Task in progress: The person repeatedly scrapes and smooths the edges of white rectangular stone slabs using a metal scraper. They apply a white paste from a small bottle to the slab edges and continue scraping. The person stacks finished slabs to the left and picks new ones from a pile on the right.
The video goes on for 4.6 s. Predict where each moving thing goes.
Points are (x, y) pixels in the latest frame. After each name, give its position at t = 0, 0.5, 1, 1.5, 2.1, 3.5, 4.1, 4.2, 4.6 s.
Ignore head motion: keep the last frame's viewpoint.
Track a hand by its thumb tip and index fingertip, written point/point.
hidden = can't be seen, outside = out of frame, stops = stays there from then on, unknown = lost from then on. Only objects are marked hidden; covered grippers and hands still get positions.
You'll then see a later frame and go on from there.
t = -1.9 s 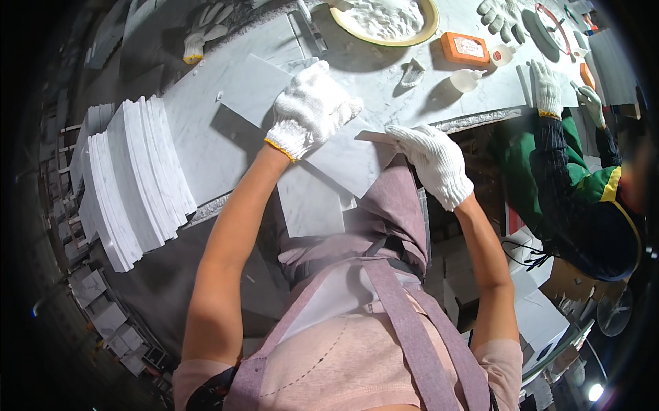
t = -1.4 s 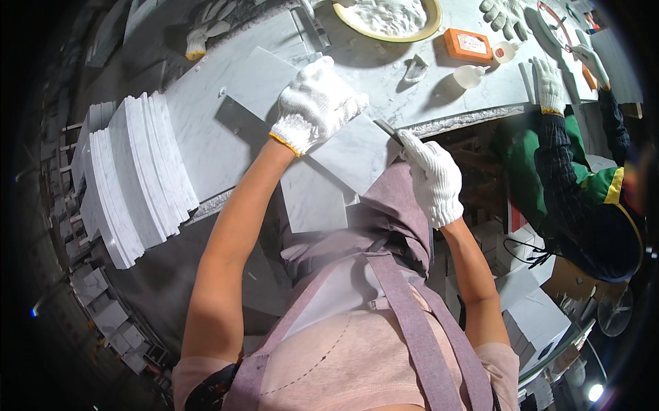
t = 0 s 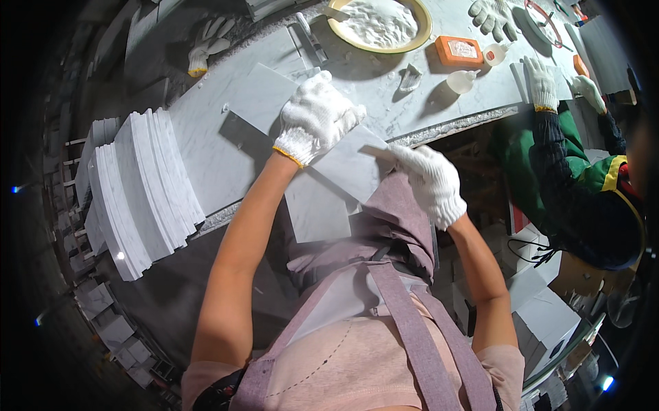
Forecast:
white marble slab: (312, 132) (311, 132) (311, 133) (316, 133) (302, 129) (336, 152) stops
metal scraper blade: (381, 153) (378, 147) (378, 162) (374, 182) (431, 163) (419, 131) (415, 145) (413, 146) (411, 153)
left hand: (359, 112)/(347, 113) (363, 115)/(347, 115) (360, 109)/(346, 110) (356, 107)/(345, 108) (375, 215)/(383, 168) (368, 176)/(382, 141) unknown
right hand: (409, 166)/(387, 148) (407, 162)/(386, 143) (410, 163)/(384, 149) (408, 193)/(383, 176) (426, 186)/(422, 169) (417, 151)/(407, 134) (412, 160)/(403, 145) (412, 158)/(404, 142) (411, 162)/(401, 149)

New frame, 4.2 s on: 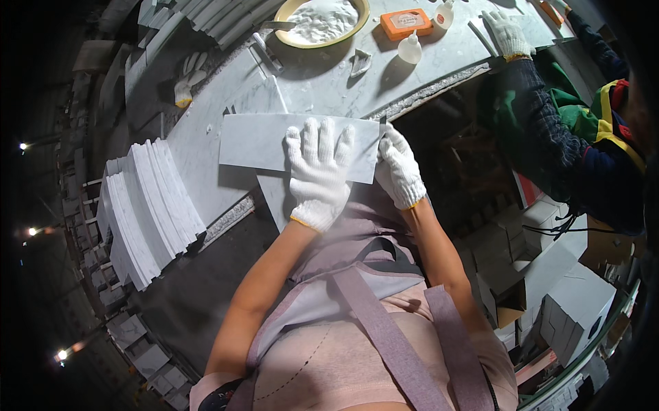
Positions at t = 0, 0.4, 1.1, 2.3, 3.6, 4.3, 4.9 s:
metal scraper blade: (382, 128) (380, 135) (376, 113) (375, 123) (378, 178) (383, 154) (376, 191)
left hand: (337, 165)/(348, 129) (337, 165)/(347, 127) (328, 165)/(337, 126) (330, 169)/(337, 129) (307, 128)/(295, 106) (359, 171)/(350, 150) (366, 201)/(359, 203)
right hand: (382, 140)/(374, 127) (380, 143)/(372, 134) (377, 130)/(370, 116) (375, 134)/(367, 123) (402, 187)/(378, 176) (401, 171)/(400, 151) (387, 209)/(386, 207)

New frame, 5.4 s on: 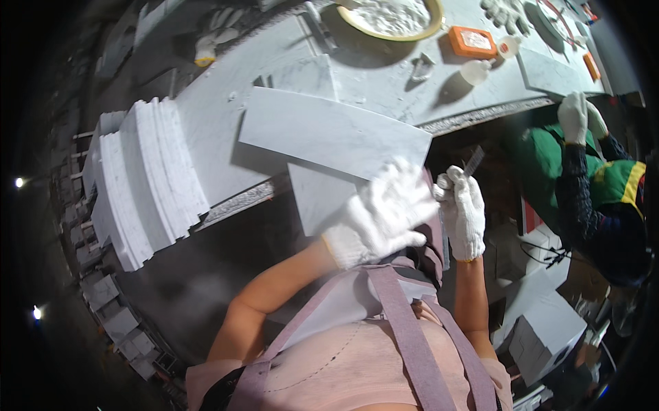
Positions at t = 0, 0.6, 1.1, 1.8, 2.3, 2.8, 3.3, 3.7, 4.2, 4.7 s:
white marble slab: (334, 135) (335, 132) (289, 105) (260, 98) (195, 101) (167, 115) (204, 170) (172, 181) (146, 185) (142, 177)
metal scraper blade: (472, 164) (464, 147) (423, 101) (252, 12) (375, 121) (418, 133) (206, 147) (155, 142) (126, 147) (238, 110)
left hand: (416, 237)/(427, 199) (385, 157)/(402, 124) (287, 114)/(255, 69) (274, 110)/(243, 79) (196, 109)/(192, 109) (153, 124)/(163, 122) (161, 169)/(172, 158) (162, 246)/(185, 214) (150, 243)/(154, 231) (153, 256)/(156, 241)
right hand: (460, 179)/(449, 171) (448, 167)/(432, 157) (424, 135)/(420, 98) (311, 52)/(285, 2) (400, 136)/(390, 114) (420, 160)/(405, 142) (207, 172)/(218, 167) (162, 161)/(170, 163) (135, 162)/(145, 166) (254, 133)/(259, 131)

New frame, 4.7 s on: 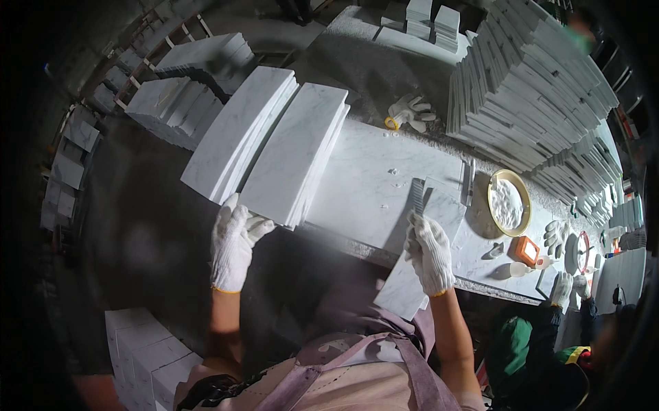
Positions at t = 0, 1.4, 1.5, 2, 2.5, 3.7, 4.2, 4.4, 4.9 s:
metal scraper blade: (416, 197) (442, 248) (435, 243) (431, 243) (428, 244) (428, 247) stops
powdery metal scraper blade: (495, 183) (495, 183) (495, 183) (495, 183) (504, 186) (418, 255) (440, 252) (425, 255) (444, 255)
left hand: (239, 207)/(240, 195) (440, 271)/(436, 269) (436, 259)/(435, 261) (419, 259)/(413, 250) (421, 261)/(417, 253) (418, 263)/(414, 260) (417, 261)/(410, 259) (418, 259)/(411, 258) (412, 263)/(423, 254)
right hand: (419, 222)/(410, 218) (442, 274)/(442, 263) (447, 278)/(442, 268) (484, 209)/(495, 197) (518, 193)/(520, 185) (434, 272)/(432, 258) (431, 273)/(436, 257) (428, 275)/(433, 257) (444, 273)/(446, 258)

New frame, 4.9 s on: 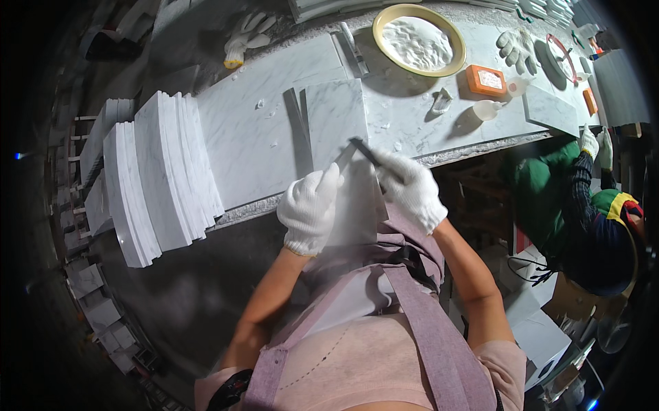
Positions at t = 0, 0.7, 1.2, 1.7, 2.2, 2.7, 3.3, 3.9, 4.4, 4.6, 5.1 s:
white marble slab: (340, 157) (340, 157) (340, 157) (340, 157) (340, 157) (342, 162) (342, 146) (336, 127) stops
metal scraper blade: (345, 156) (381, 147) (405, 156) (434, 195) (447, 183) (432, 188) (403, 195) (414, 202) (394, 181) (414, 182) (493, 212)
powdery metal scraper blade: (364, 151) hidden hidden (386, 40) stops
left hand: (336, 183)/(336, 168) (339, 185)/(342, 172) (344, 122)/(346, 106) (372, 39)/(355, 27) (364, 262)/(373, 251) (361, 246)/(358, 220) (377, 219)/(369, 188) (375, 225)/(372, 185) (352, 205)/(357, 179) (376, 196)/(378, 168) (491, 113)/(483, 91)
right hand: (380, 171)/(373, 151) (393, 170)/(399, 143) (415, 178)/(424, 151) (441, 215)/(449, 194) (451, 202)/(456, 181) (426, 208)/(421, 205) (401, 210)/(393, 211) (407, 221)/(396, 216) (392, 199)/(384, 198) (411, 199)/(403, 197) (484, 224)/(478, 220)

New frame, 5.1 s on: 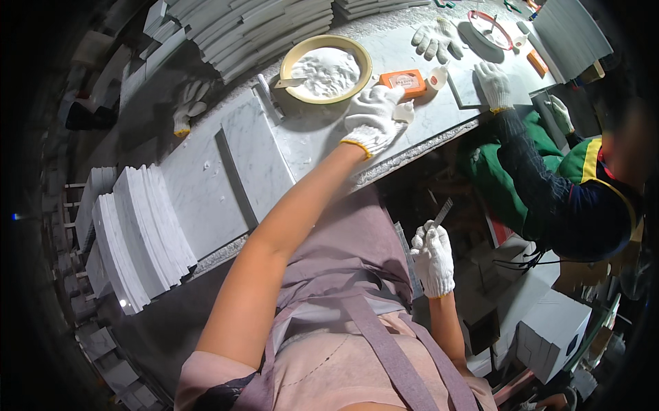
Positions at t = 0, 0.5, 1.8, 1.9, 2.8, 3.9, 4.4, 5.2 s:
metal scraper blade: (442, 214) (379, 128) (330, 98) (329, 115) (314, 193) (298, 211) (292, 194) (291, 191)
small translucent squeeze bottle: (403, 112) (300, 167) (222, 206) (217, 206) (214, 197) (220, 196) stops
left hand: (410, 116)/(399, 96) (307, 176)/(290, 152) (236, 203)/(220, 200) (231, 200)/(214, 199) (231, 188)/(209, 189) (236, 190)/(211, 189) stops
right hand: (433, 229)/(428, 226) (392, 147)/(393, 131) (343, 103)/(343, 96) (346, 121)/(346, 113) (333, 207)/(334, 186) (316, 224)/(293, 200) (310, 214)/(297, 193) (303, 213)/(296, 195)

